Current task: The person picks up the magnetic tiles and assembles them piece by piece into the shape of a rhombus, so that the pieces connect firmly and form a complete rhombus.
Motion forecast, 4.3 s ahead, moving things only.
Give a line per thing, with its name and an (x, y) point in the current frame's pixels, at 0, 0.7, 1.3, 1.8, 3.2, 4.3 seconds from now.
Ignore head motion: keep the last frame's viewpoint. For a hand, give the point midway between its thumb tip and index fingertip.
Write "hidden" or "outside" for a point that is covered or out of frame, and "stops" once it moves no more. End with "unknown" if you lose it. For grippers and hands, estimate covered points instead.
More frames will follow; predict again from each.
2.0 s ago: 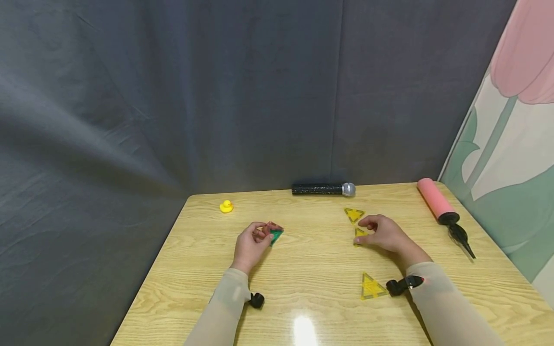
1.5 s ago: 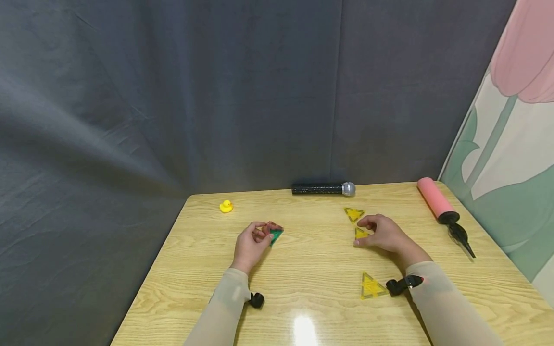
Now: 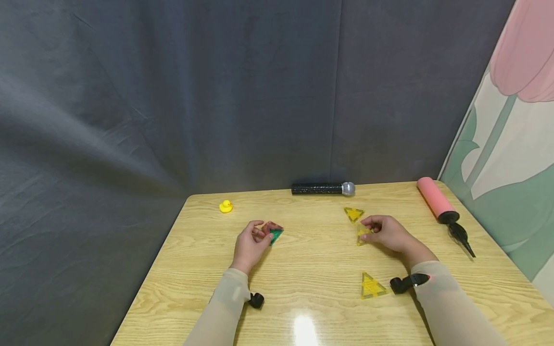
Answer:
left hand: (274, 228) (274, 227) (282, 222) (313, 232) (370, 281) (376, 286)
right hand: (367, 230) (374, 227) (377, 224) stops

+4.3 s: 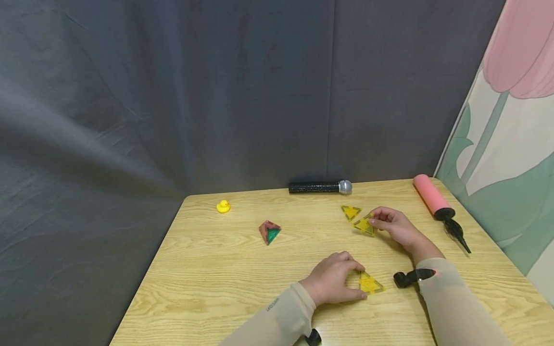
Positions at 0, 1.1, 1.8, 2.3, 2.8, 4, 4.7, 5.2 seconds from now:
yellow triangular magnetic tile: (364, 225) (363, 225) (363, 224) (362, 224) (357, 223) (341, 225) (335, 231) (333, 233)
yellow triangular magnetic tile: (370, 284) (360, 276) (346, 264) (336, 255) (335, 253) (331, 248) stops
left hand: (373, 284) (364, 276) (349, 265) (339, 256) (338, 257) (334, 252) stops
right hand: (375, 219) (375, 219) (375, 219) (374, 217) (369, 216) (353, 221) (346, 226) (343, 230)

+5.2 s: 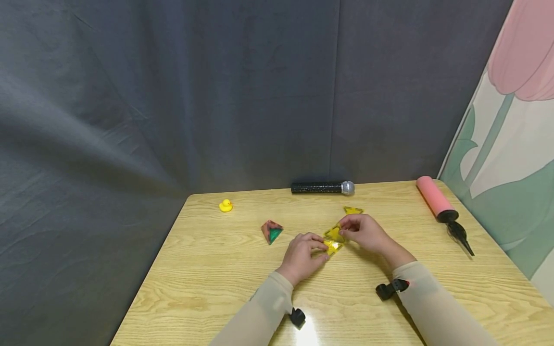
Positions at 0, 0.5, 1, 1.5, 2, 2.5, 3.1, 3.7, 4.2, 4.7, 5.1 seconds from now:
right hand: (346, 230) (345, 233) (344, 236) (346, 240) (346, 239) (347, 239) (355, 227) (361, 219) (367, 211) stops

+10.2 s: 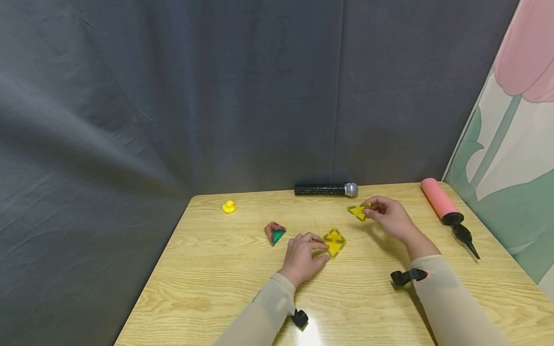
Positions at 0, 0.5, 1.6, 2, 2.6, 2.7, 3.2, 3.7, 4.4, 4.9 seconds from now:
yellow triangular magnetic tile: (357, 211) (352, 221) (343, 236) (341, 240) (339, 243) stops
right hand: (369, 209) (364, 216) (354, 231) (352, 234) (349, 237) (349, 238) (348, 240) stops

